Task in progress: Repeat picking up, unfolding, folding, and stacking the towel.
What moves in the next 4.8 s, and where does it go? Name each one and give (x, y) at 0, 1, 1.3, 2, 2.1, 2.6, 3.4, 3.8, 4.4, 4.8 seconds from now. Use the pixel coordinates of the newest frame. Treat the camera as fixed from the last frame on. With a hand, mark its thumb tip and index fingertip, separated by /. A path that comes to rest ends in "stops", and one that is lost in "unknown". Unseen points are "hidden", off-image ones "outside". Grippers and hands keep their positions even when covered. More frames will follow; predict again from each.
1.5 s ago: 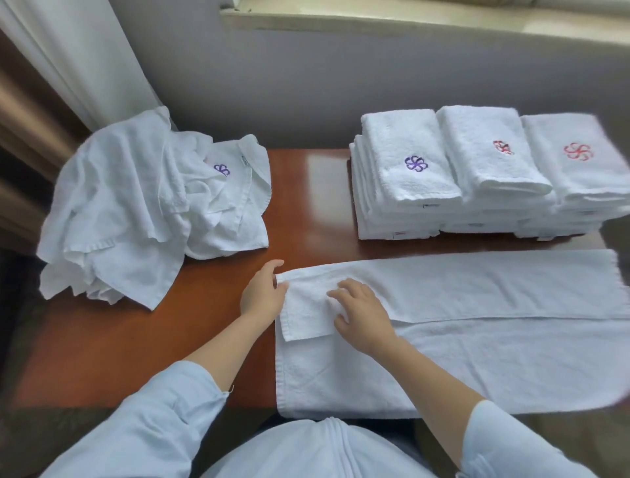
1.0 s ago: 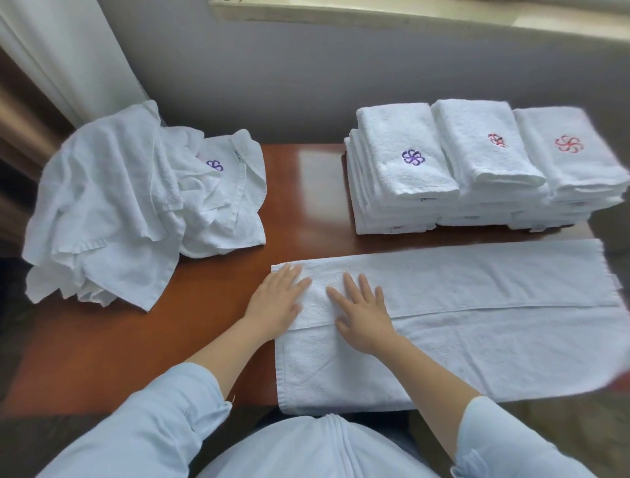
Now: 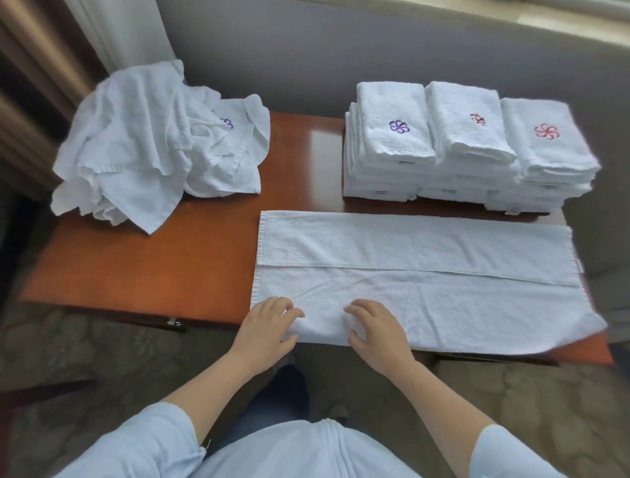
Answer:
white towel with red flower: (418, 281) (426, 272) (434, 267) (433, 252) (434, 254) (413, 260) (389, 253) (400, 251) (395, 253) (385, 253)
left hand: (292, 339)/(298, 320) (340, 313)/(336, 303) (303, 277)/(306, 276) (275, 215)/(282, 215) (275, 217)/(284, 214) (337, 233)/(351, 226) (496, 255)/(489, 253) (512, 259)/(501, 256) (522, 232)/(517, 223) (518, 267)/(522, 232)
right hand: (349, 330)/(345, 310) (386, 305)/(374, 299) (393, 267)/(380, 264) (366, 216)/(354, 214) (362, 217)/(353, 217) (397, 225)/(391, 222) (527, 259)/(510, 262) (535, 272)/(518, 267) (563, 240)/(550, 221) (548, 259)/(550, 222)

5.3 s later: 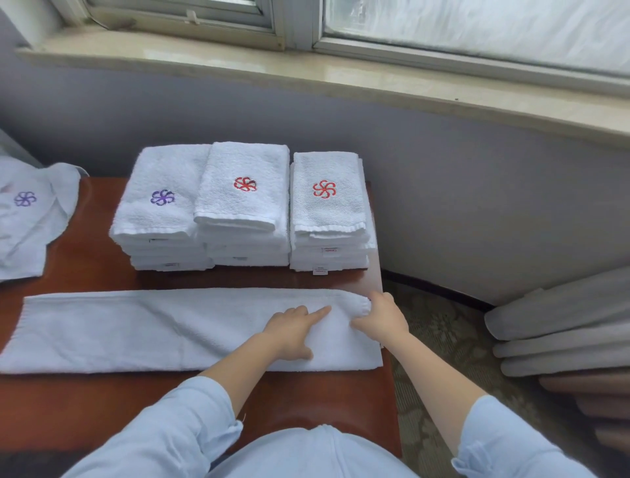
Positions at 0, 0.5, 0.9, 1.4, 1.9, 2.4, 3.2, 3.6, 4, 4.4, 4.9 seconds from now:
white towel with red flower: (197, 330) (170, 338) (130, 341) (154, 339) (176, 345) (110, 348) (114, 334) (96, 345) (96, 345) (92, 337) (85, 338)
left hand: (315, 352)/(329, 303) (299, 302)/(303, 297) (233, 307)/(244, 299) (327, 294)/(337, 300) (341, 309)/(353, 316) (220, 272)/(240, 292) (182, 326)/(194, 300) (101, 341)/(106, 317) (7, 356)/(15, 333) (15, 335)/(29, 323) (28, 324)/(29, 304)
right hand: (355, 322)/(365, 310) (322, 280)/(305, 282) (265, 289)/(256, 290) (351, 292)/(339, 303) (348, 333)/(347, 321) (229, 310)/(215, 293) (201, 352)/(205, 320) (150, 335)/(145, 312) (82, 349)/(67, 324) (62, 347)/(62, 319) (55, 357)/(60, 325)

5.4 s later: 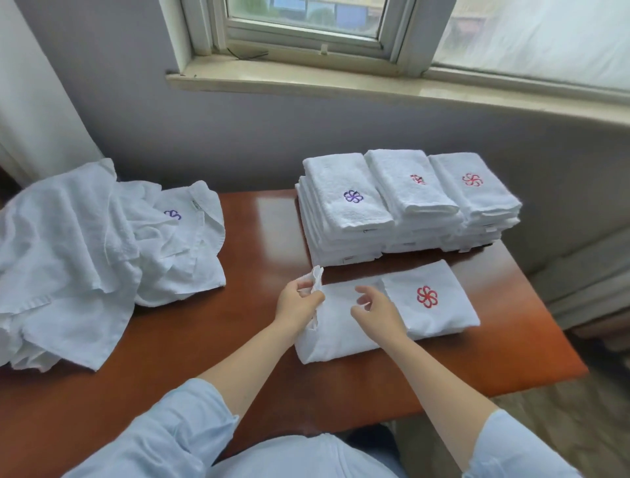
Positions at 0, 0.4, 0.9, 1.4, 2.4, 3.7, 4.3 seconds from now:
white towel with red flower: (384, 313) (399, 303) (408, 302) (440, 295) (439, 291) (407, 301) (414, 304)
left hand: (318, 297)/(313, 283) (370, 299)/(362, 283) (372, 298)/(366, 285) (426, 278)/(418, 265) (364, 257)/(373, 273) (380, 343)/(377, 278) (394, 336)/(377, 279)
right hand: (355, 308)/(356, 288) (383, 313)/(396, 286) (411, 296)/(397, 281) (476, 263)/(457, 252) (378, 282)/(368, 270) (399, 319)/(408, 278) (416, 328)/(407, 284)

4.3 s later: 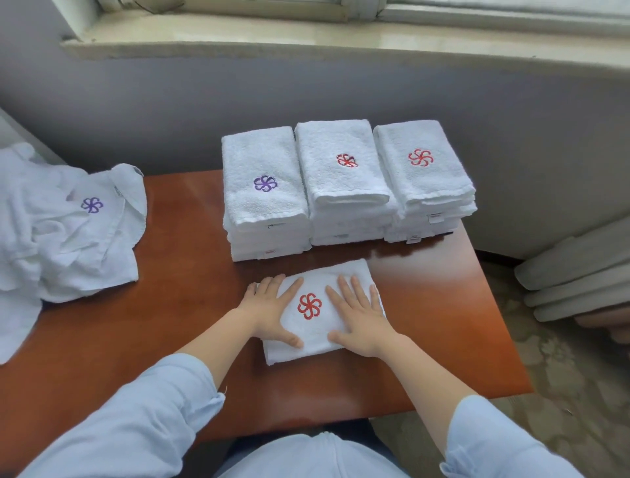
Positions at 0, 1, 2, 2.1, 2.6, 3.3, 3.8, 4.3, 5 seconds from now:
white towel with red flower: (320, 310) (361, 323) (341, 365) (329, 352) (275, 200) (264, 167) (266, 171) (272, 157) (272, 157)
left hand: (302, 342)/(299, 276) (348, 348)/(338, 316) (313, 436)/(308, 369) (298, 432)/(294, 366) (221, 264)/(214, 188) (227, 185)/(222, 141) (229, 194)/(227, 162) (139, 226)/(117, 196) outside
right hand: (331, 332)/(329, 283) (400, 324)/(394, 296) (381, 423)/(375, 362) (372, 416)/(363, 353) (323, 238)/(303, 169) (295, 168)/(282, 128) (296, 180)/(290, 158) (173, 210)/(142, 181) outside

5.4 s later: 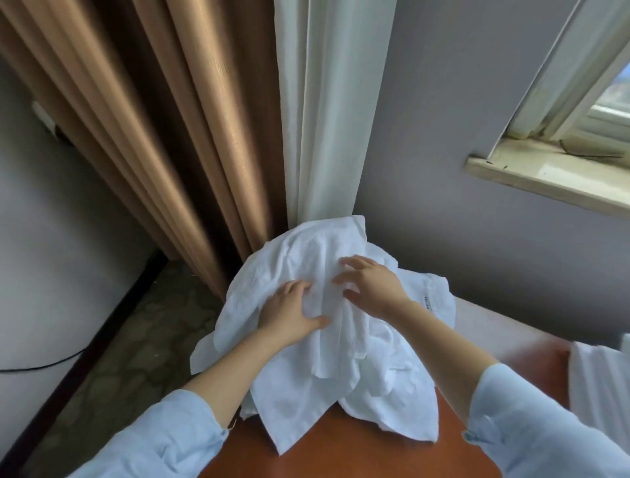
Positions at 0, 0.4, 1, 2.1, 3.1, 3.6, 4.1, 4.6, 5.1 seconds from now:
white towel with red flower: (307, 320) (306, 326) (341, 473) outside outside outside outside outside outside
left hand: (330, 318)/(309, 283) (340, 320)/(330, 292) outside outside outside outside outside outside outside
right hand: (346, 290)/(333, 278) (350, 297)/(344, 296) outside outside outside outside outside outside outside

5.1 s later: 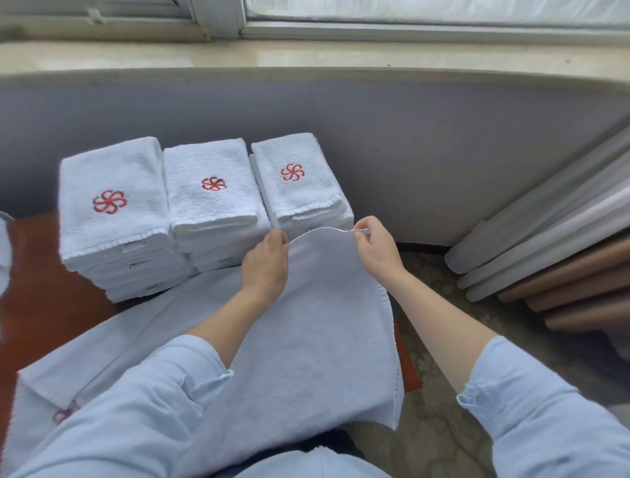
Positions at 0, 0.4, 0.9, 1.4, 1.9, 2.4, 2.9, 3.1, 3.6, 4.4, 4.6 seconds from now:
white towel with red flower: (226, 365) (219, 377) (216, 389) (230, 386) (251, 376) (225, 378) (204, 384) (191, 392) (177, 404) (182, 393) (180, 389)
left hand: (281, 244)/(281, 246) (305, 282)/(305, 279) (319, 343)/(323, 336) (315, 348)/(333, 319) (225, 363)/(232, 334) (40, 424)/(57, 389) (35, 384)/(53, 357) (43, 371)/(58, 361) (26, 371)/(35, 372) (32, 359)/(16, 329) (11, 352)/(16, 322)
right hand: (360, 231)/(355, 234) (376, 260)/(374, 266) (381, 324)/(375, 326) (361, 347)/(356, 321) (283, 334)/(270, 312) (105, 392)/(96, 370) (88, 393)/(95, 382) (75, 375)/(84, 372) (40, 401)/(35, 410) (103, 373)/(103, 363) (107, 377)/(103, 363)

